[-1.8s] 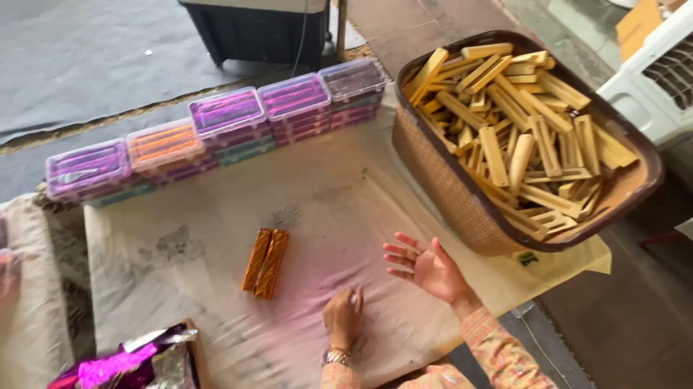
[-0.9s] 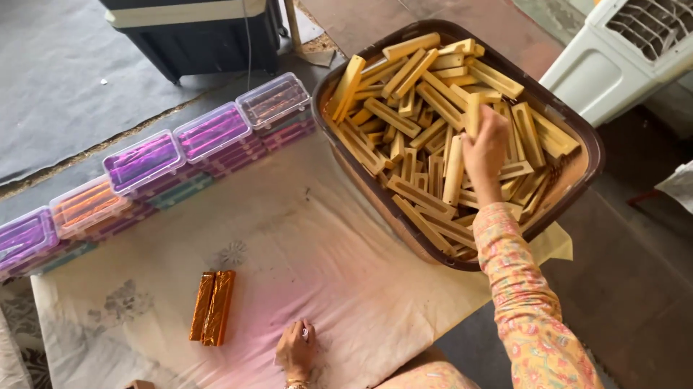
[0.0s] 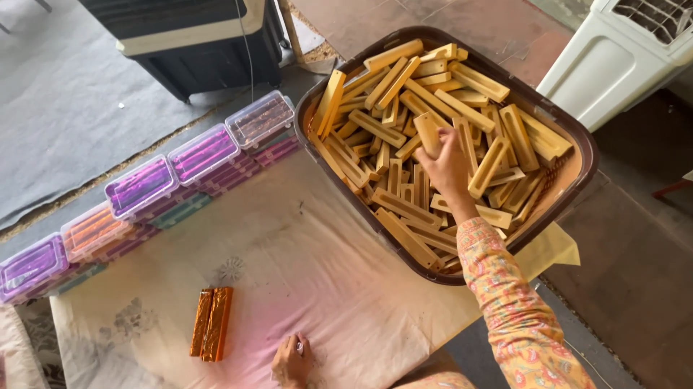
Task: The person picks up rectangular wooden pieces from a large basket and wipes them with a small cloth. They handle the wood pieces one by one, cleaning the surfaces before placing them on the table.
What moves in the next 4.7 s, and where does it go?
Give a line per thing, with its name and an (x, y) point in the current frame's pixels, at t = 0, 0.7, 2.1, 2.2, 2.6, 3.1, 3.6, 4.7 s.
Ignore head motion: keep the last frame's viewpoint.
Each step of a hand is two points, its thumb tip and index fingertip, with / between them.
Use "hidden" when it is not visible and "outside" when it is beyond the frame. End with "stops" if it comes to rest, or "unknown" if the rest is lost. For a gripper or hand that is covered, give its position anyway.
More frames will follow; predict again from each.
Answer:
rectangular grooved wooden piece: (432, 142) (409, 172) (279, 306) (278, 310) (286, 303) (316, 286) (325, 282) (324, 285)
rectangular grooved wooden piece: (437, 140) (413, 172) (262, 295) stops
small pale pink cloth: (300, 346) (297, 352) outside (263, 385) (312, 320) (349, 283) (305, 304) (302, 322)
left hand: (300, 333)/(299, 341) (297, 338)/(296, 345) outside outside/(259, 374) (294, 326)/(277, 319) (305, 312)/(301, 310) (305, 311)/(312, 308) (303, 313)/(310, 311)
right hand: (423, 148)/(443, 131) (400, 194)/(417, 162) (278, 332)/(261, 301) (274, 335)/(256, 306) (324, 307)/(315, 300) (356, 293)/(343, 281) (319, 310)/(295, 303) (315, 324)/(298, 318)

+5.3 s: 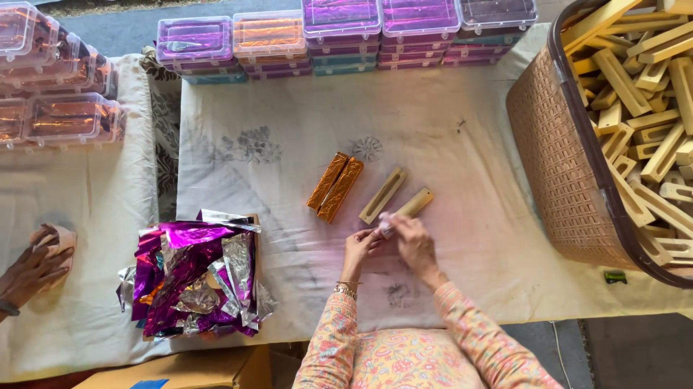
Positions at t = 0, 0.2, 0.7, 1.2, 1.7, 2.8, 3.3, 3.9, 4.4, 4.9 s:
small pale pink cloth: (388, 224) (424, 201) (424, 193) (411, 205) (392, 223) (386, 232) (398, 221) (396, 221) (415, 204) (420, 194)
right hand: (401, 231)/(385, 216) (433, 206)/(421, 193) (425, 199)/(418, 191) (414, 214)/(404, 202) (400, 228)/(389, 218) (394, 235)/(385, 226) (393, 230)/(392, 213) (398, 230)/(390, 222) (414, 211)/(402, 200) (421, 201)/(413, 190)

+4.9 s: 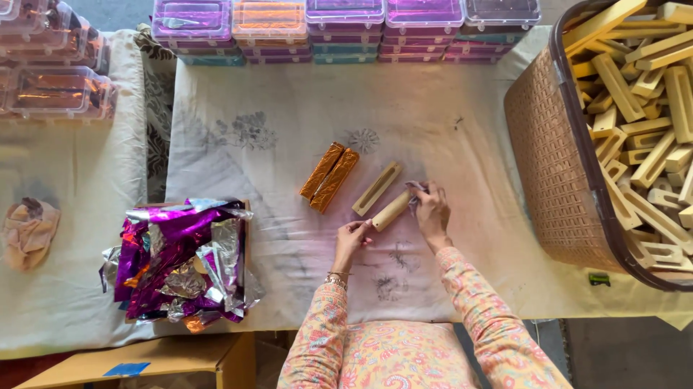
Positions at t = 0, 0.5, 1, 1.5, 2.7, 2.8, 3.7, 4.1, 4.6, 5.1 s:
rectangular grooved wooden piece: (394, 209) (395, 207) (398, 206) (400, 204) (400, 207) (397, 210) (399, 210) (413, 207) stops
small pale pink cloth: (416, 191) (414, 198) (397, 209) (382, 222) (383, 231) (408, 209) (434, 210) (438, 228) (395, 221) (392, 222)
left hand: (369, 220)/(371, 224) (369, 221)/(371, 224) (369, 220)/(371, 223) (368, 221)/(371, 223) (369, 224)/(371, 226) (370, 224)/(372, 226) (370, 225)/(373, 225) (391, 232)/(389, 226) (388, 237)/(380, 220) (385, 238)/(378, 220)
right hand: (416, 198)/(409, 186) (411, 199)/(405, 193) (394, 213)/(389, 208) (381, 229)/(376, 221) (389, 233)/(382, 227) (408, 213)/(403, 202) (435, 212)/(431, 207) (443, 239)/(436, 228) (401, 234)/(391, 222) (396, 236)/(386, 223)

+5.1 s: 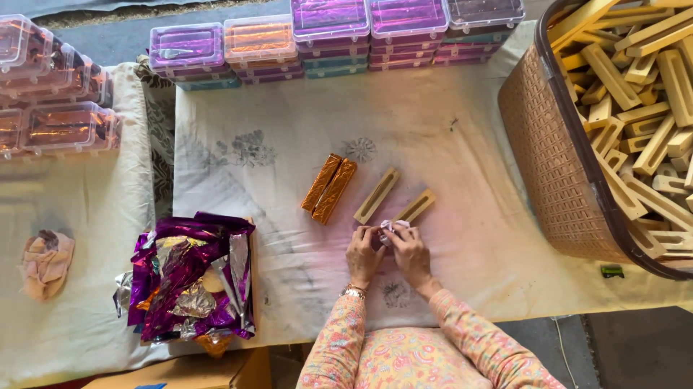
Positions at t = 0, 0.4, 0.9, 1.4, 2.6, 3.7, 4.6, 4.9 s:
small pale pink cloth: (391, 229) (414, 205) (416, 201) (425, 203) (421, 197) (422, 197) (402, 221) (412, 214)
right hand: (396, 243)/(386, 230) (418, 212)/(409, 204) (418, 208)/(411, 200) (417, 210)/(420, 204) (426, 202)/(415, 192) (431, 202)/(417, 191) (397, 225)/(404, 224) (406, 226)/(406, 218)

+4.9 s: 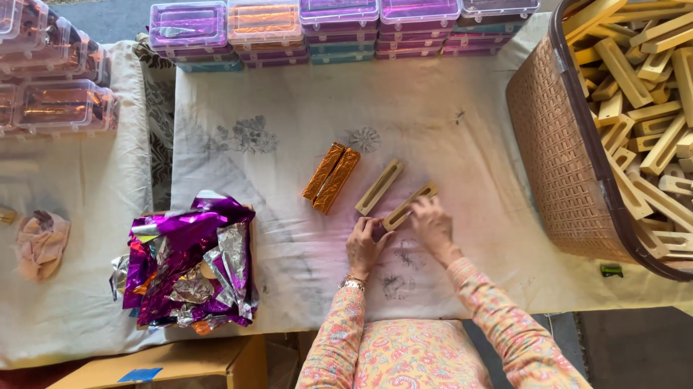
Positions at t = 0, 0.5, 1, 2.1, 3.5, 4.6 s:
small pale pink cloth: (417, 205) (405, 219) (401, 210) (389, 220) (428, 198) (410, 203)
right hand: (410, 217)/(410, 209) (401, 226)/(399, 219) (416, 221)/(400, 208) (397, 232)/(384, 215) (427, 204)/(421, 192) (421, 213)/(404, 197)

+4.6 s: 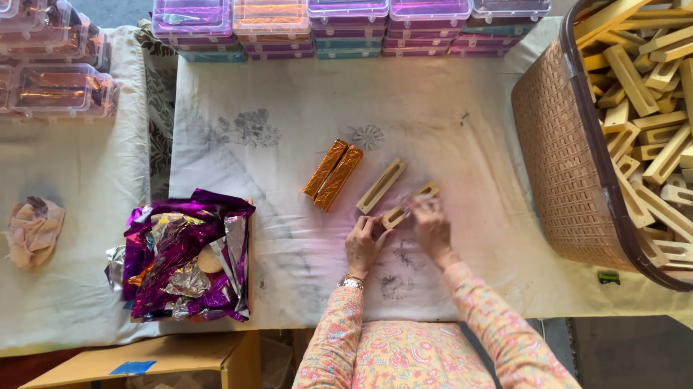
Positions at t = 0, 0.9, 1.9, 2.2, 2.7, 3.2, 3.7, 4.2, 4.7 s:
small pale pink cloth: (410, 203) (425, 189) (424, 202) (400, 218) (431, 198) (434, 194) (416, 208) (392, 223) (402, 216)
left hand: (393, 231)/(380, 216) (381, 221)/(376, 226) (394, 231)/(383, 217) stops
right hand: (422, 213)/(404, 197) (429, 199)/(425, 185) (435, 214)/(421, 196) (411, 228)/(398, 210) (437, 204)/(426, 192) (443, 204)/(431, 188) (425, 221)/(412, 203) (405, 235)/(390, 215) (411, 226)/(396, 209)

